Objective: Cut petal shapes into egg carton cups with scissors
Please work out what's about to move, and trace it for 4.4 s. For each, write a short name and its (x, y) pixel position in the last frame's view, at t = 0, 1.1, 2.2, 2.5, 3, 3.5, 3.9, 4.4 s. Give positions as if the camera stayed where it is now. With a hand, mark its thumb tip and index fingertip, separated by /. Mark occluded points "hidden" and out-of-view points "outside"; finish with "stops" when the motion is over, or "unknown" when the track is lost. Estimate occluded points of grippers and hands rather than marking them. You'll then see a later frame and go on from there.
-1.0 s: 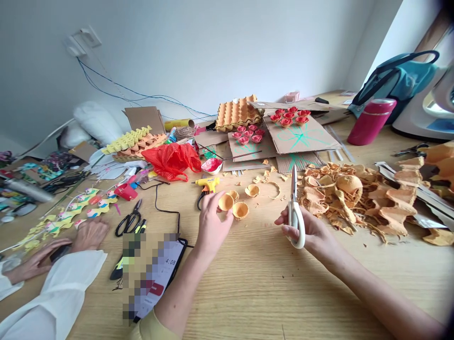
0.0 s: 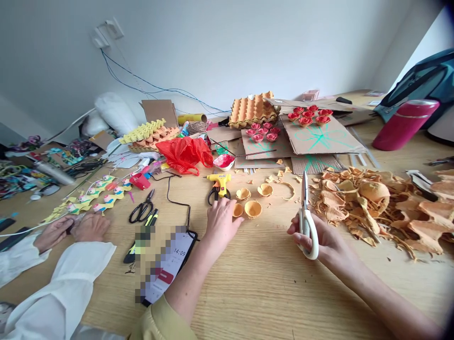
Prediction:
white-handled scissors: (306, 217) (296, 234) (287, 235) (289, 233) (306, 234) (300, 227) (299, 233) (298, 235)
round orange egg carton cup: (238, 210) (250, 207) (263, 217) (263, 216) (261, 215) (236, 206) (236, 212) (234, 212)
round orange egg carton cup: (253, 209) (249, 212) (262, 222) (261, 221) (259, 219) (253, 209) stops
left hand: (241, 218)/(238, 205) (255, 216)/(252, 199) (276, 229)/(265, 210) (277, 228)/(263, 210) (267, 225)/(262, 209) (241, 212)/(237, 198) (238, 217)/(238, 207) (235, 220)/(236, 206)
right hand: (293, 232)/(293, 227) (292, 240)/(298, 248) (285, 244)/(290, 245) (288, 244)/(294, 245) (307, 234)/(295, 251) (296, 235)/(308, 248) (294, 239)/(308, 253) (294, 242)/(307, 253)

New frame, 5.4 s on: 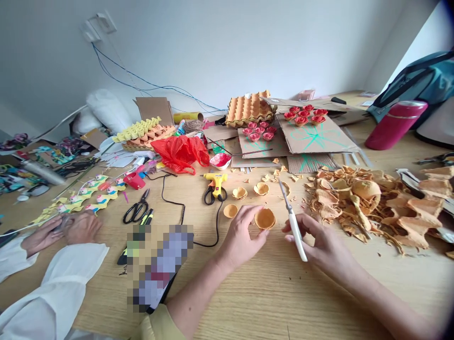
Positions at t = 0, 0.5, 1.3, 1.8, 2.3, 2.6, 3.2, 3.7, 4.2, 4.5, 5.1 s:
white-handled scissors: (293, 221) (299, 218) (321, 202) (303, 218) (290, 235) (282, 237) stops
round orange egg carton cup: (265, 219) (284, 232) (291, 213) stops
rough-edged orange egg carton cup: (264, 224) (270, 228) (268, 221) (277, 229) (257, 215) (256, 214) (259, 216) stops
left hand: (264, 229)/(266, 207) (280, 243)/(267, 221) (258, 222)/(261, 222) (269, 230)/(273, 223) (251, 214)/(261, 212) (248, 212)/(260, 213) (256, 219)/(260, 210) (258, 222)/(263, 212) (254, 221)/(256, 207) (260, 224)/(260, 210) (258, 223)/(257, 207)
right hand: (286, 235)/(289, 234) (284, 237)/(285, 226) (299, 216)/(306, 206) (283, 237)/(290, 229) (283, 244)/(293, 247) (282, 249)/(289, 250) (284, 250)/(288, 246) (281, 253)/(293, 253) (283, 250)/(296, 256) (283, 252)/(291, 250) (285, 249)/(294, 252)

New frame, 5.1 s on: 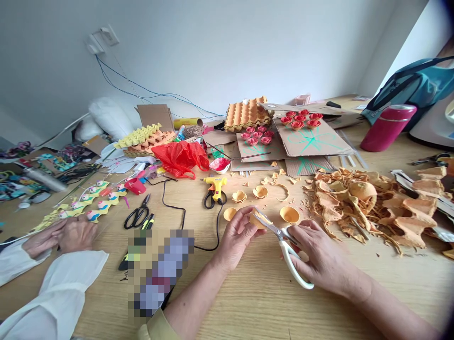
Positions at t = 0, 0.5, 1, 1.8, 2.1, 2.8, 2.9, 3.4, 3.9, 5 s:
rough-edged orange egg carton cup: (259, 221) (258, 221) (257, 219) (259, 221) (259, 220) (260, 220) (260, 220) (259, 222) (257, 220) (248, 213)
left hand: (257, 225)/(256, 210) (261, 231)/(257, 211) (259, 229)/(254, 208) (264, 233)/(258, 212) (261, 232)/(257, 210) (261, 227)/(261, 214) (262, 227)/(260, 213) (260, 227)/(260, 210) (257, 226)/(258, 206) (252, 222)/(248, 200)
right hand: (284, 251)/(294, 253) (284, 252)/(289, 248) (284, 252)/(295, 257) (283, 252)/(291, 249) (284, 252)/(292, 256) (282, 253)/(284, 241) (283, 253)/(284, 241) (282, 256)/(293, 257) stops

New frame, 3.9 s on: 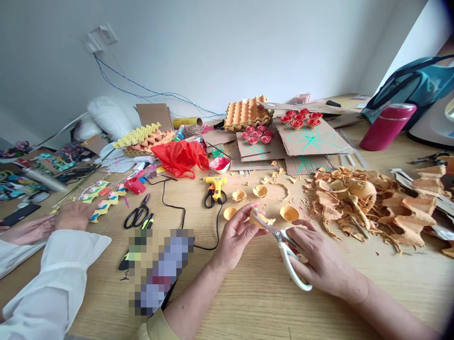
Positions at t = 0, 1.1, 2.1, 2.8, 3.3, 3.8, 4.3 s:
white-handled scissors: (282, 242) (281, 243) (281, 233) (283, 235) (287, 228) (280, 238) (279, 241)
rough-edged orange egg carton cup: (258, 219) (249, 212) (257, 222) (257, 222) (257, 218) (253, 214) (253, 217)
left hand: (258, 226)/(258, 205) (252, 222)/(248, 199) (252, 220)/(254, 219) (253, 222)/(254, 217) (254, 221)/(255, 209) (251, 219)/(250, 205) (257, 222)/(253, 209)
right hand: (282, 252)/(295, 258) (282, 252)/(294, 259) (285, 242)/(289, 236) (286, 244)/(294, 246) (288, 236)/(298, 245) (281, 246)/(294, 255) (281, 251)/(287, 253)

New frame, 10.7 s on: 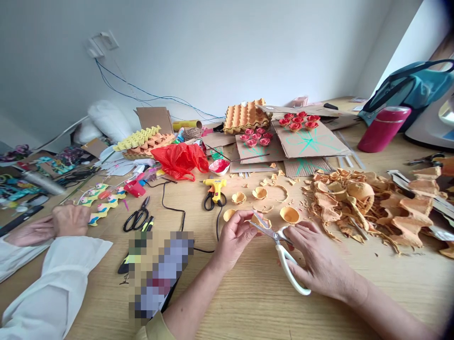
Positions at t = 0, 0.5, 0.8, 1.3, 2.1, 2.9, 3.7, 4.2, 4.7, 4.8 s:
white-handled scissors: (279, 243) (281, 244) (280, 244) (280, 244) (282, 241) (295, 233) (292, 240) (295, 232) (286, 235) (285, 235)
rough-edged orange egg carton cup: (258, 222) (255, 219) (258, 222) (254, 220) (255, 220) (253, 219) (245, 219) (256, 226) stops
left hand: (257, 228)/(255, 216) (256, 227)/(252, 214) (260, 233)/(254, 217) (259, 232)/(247, 208) (255, 228)/(246, 205) (255, 228)/(251, 206) (236, 218)/(248, 215) (248, 223)/(254, 223) (244, 219)/(257, 224) (245, 219)/(258, 224)
right hand: (281, 256)/(290, 256) (282, 256)/(292, 260) (281, 256)/(291, 257) (282, 257)/(293, 260) (283, 248)/(295, 257) (291, 239)/(293, 249) (301, 232)/(289, 267) (294, 242)/(293, 254) (290, 245)/(293, 239) (289, 246)/(293, 239)

